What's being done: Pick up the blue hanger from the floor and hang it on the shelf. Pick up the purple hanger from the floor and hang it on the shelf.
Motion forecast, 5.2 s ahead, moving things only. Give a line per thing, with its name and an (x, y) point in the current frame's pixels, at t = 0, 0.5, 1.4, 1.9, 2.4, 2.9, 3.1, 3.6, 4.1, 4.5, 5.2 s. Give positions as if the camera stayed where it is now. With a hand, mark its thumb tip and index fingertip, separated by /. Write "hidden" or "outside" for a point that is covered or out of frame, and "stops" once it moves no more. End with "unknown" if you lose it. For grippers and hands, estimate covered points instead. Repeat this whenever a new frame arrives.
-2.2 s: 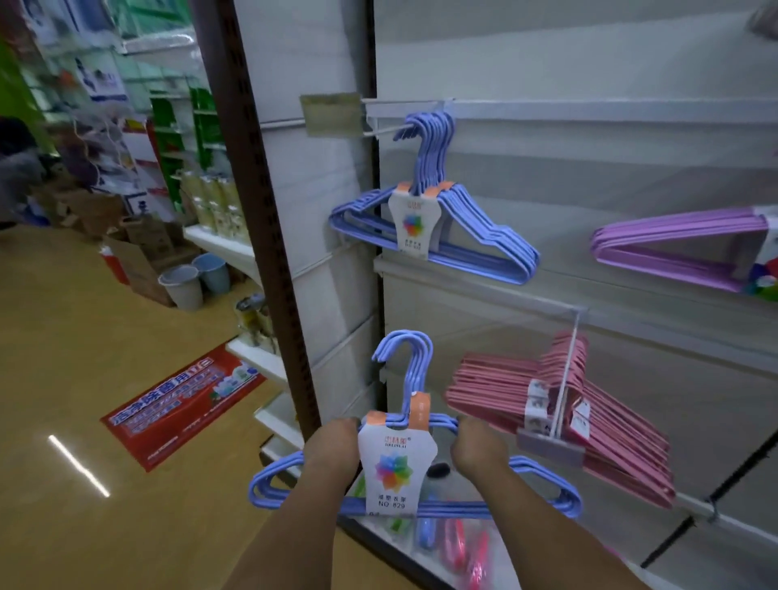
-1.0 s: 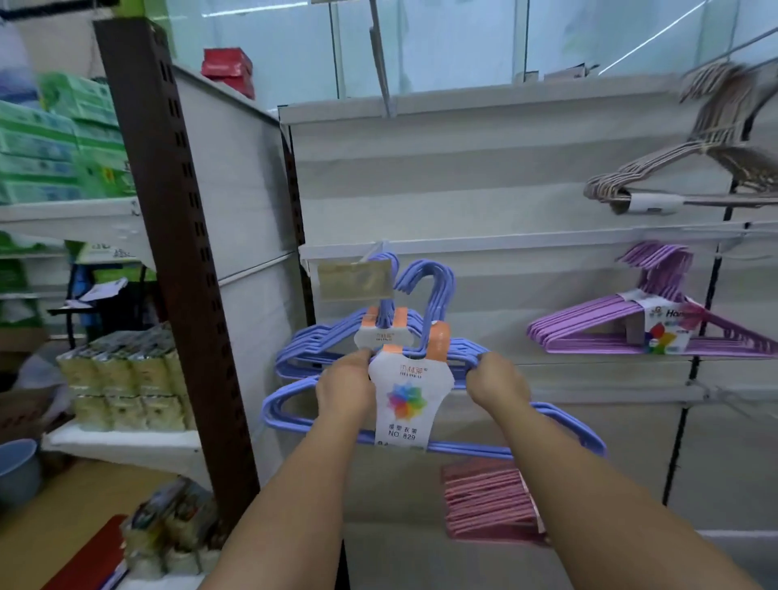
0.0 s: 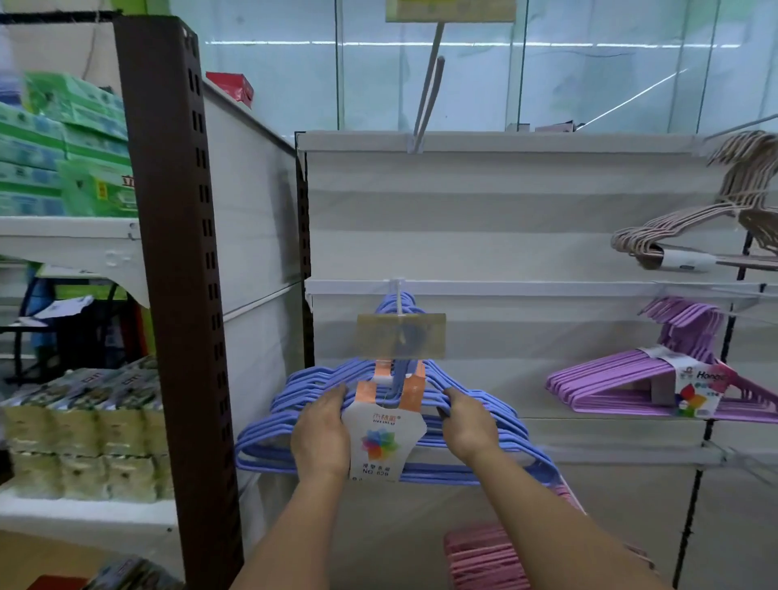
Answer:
blue hanger bundle with white label: (383, 438) (388, 438) (397, 440) (396, 420) (394, 429) (383, 433) (383, 433) (383, 433) hidden hidden hidden
left hand: (336, 405)/(340, 380) (374, 390)/(354, 357) (386, 392)/(370, 374) (386, 380)/(374, 368) (383, 384)/(366, 365) (432, 465)/(414, 430) (548, 570)/(520, 514) outside outside unknown
right hand: (451, 413)/(443, 404) (420, 410)/(436, 376) (415, 381)/(423, 375) (412, 370)/(435, 370) (418, 393)/(444, 378) (520, 504)/(542, 491) outside unknown

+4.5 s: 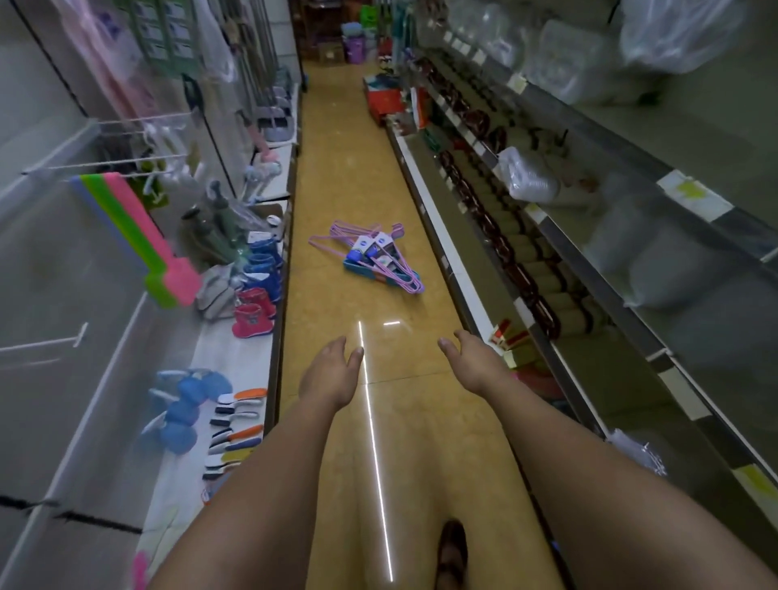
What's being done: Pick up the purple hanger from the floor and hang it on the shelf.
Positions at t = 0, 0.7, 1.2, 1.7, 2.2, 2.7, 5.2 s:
wide purple hanger pack: (361, 248) (361, 248) (361, 248) (361, 248) (361, 248) (361, 248) (346, 167)
left hand: (358, 344)/(342, 331) (404, 232)/(389, 231) (376, 191)/(366, 193) (361, 177)/(355, 182) (367, 172)/(363, 179) (376, 214)/(373, 221) (347, 151)/(351, 152)
right hand: (440, 335)/(455, 328) (451, 221)/(459, 232) (419, 185)/(427, 191) (399, 165)/(409, 172) (396, 159)/(401, 166) (392, 208)/(396, 212) (354, 145)/(354, 146)

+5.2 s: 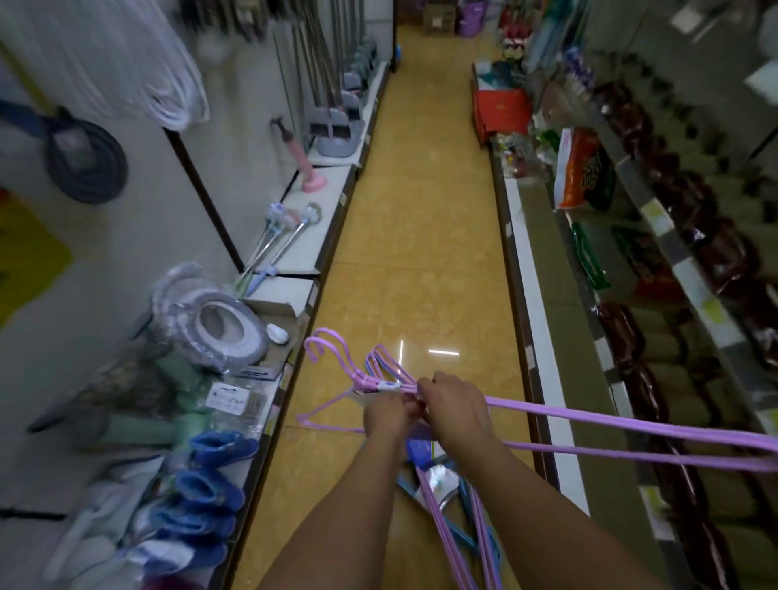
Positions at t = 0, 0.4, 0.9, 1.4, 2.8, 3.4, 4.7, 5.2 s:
wide purple hanger pack: (395, 395) (361, 388) (262, 442) outside hidden hidden hidden hidden
left hand: (403, 398)/(414, 398) (317, 395)/(309, 357) (207, 417)/(212, 421) outside unknown
right hand: (425, 398)/(426, 386) (372, 353)/(393, 353) (242, 425)/(245, 377) outside unknown

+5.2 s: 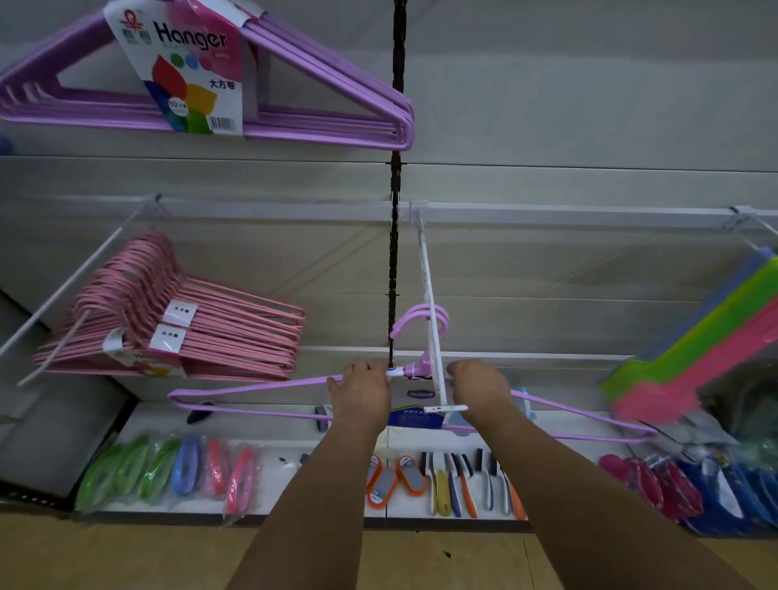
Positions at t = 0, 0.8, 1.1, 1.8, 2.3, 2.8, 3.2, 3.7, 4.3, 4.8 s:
wide purple hanger pack: (417, 397) (420, 379) (420, 383) (420, 383) (420, 383) hidden hidden hidden hidden hidden
left hand: (379, 378)/(380, 366) (389, 392)/(388, 361) (440, 422)/(448, 391) outside outside unknown
right hand: (466, 378)/(455, 374) (488, 370)/(489, 363) (555, 422)/(554, 411) outside unknown

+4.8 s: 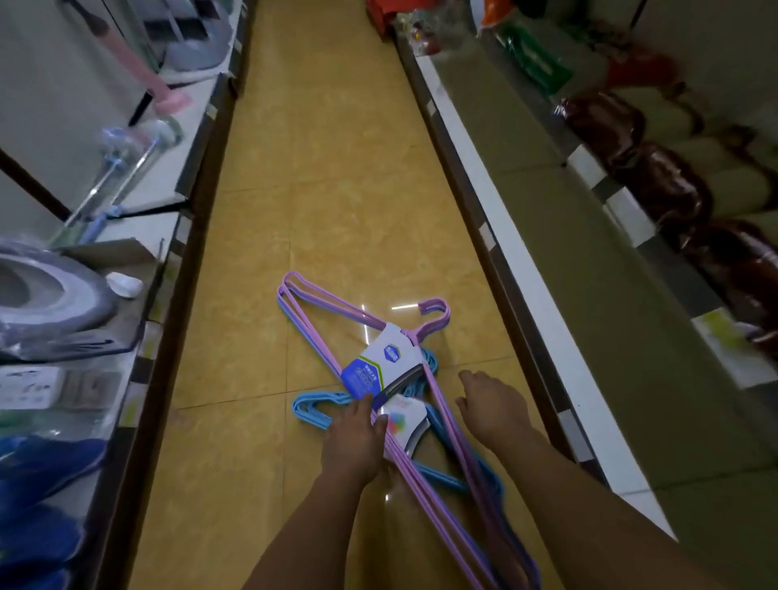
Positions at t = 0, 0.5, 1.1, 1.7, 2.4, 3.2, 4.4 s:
wide purple hanger pack: (384, 362) (385, 366) (370, 369) (350, 371) (214, 249) hidden hidden
left hand: (384, 410)/(369, 389) (388, 420)/(380, 407) (395, 413)/(372, 405) (323, 360)/(303, 314) (40, 151)/(113, 172) unknown
right hand: (459, 391)/(459, 376) (426, 405)/(435, 396) (408, 405)/(412, 404) (396, 356)/(397, 396) (264, 39)/(345, 193) unknown

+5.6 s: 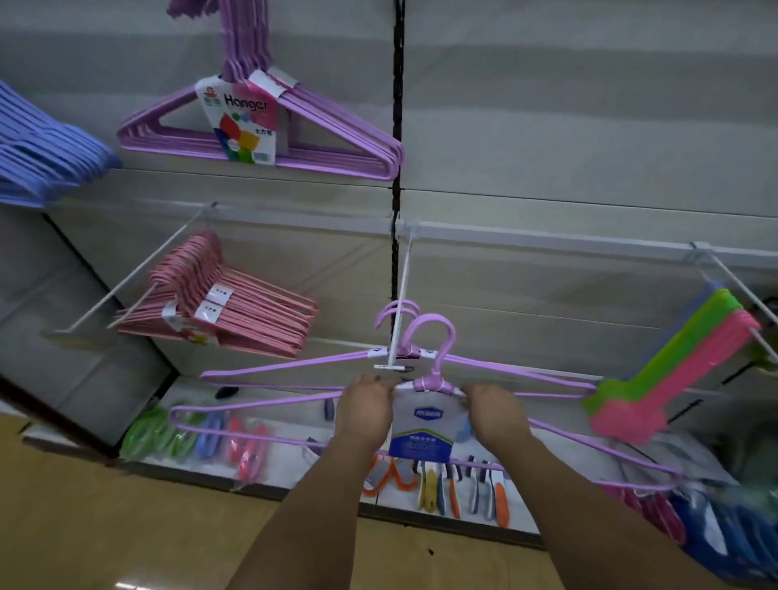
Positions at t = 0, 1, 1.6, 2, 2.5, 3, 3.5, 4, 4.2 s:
wide purple hanger pack: (427, 422) (401, 396) (404, 378) (406, 388) (400, 389) (400, 389) hidden hidden hidden
left hand: (389, 384)/(400, 369) (358, 371)/(369, 333) (367, 356)/(374, 332) (383, 357)/(383, 335) (497, 437)/(491, 407) outside outside outside outside
right hand: (473, 400)/(464, 393) (444, 375)/(439, 354) (441, 367)/(440, 349) (440, 360)/(457, 348) (611, 487)/(633, 474) outside unknown

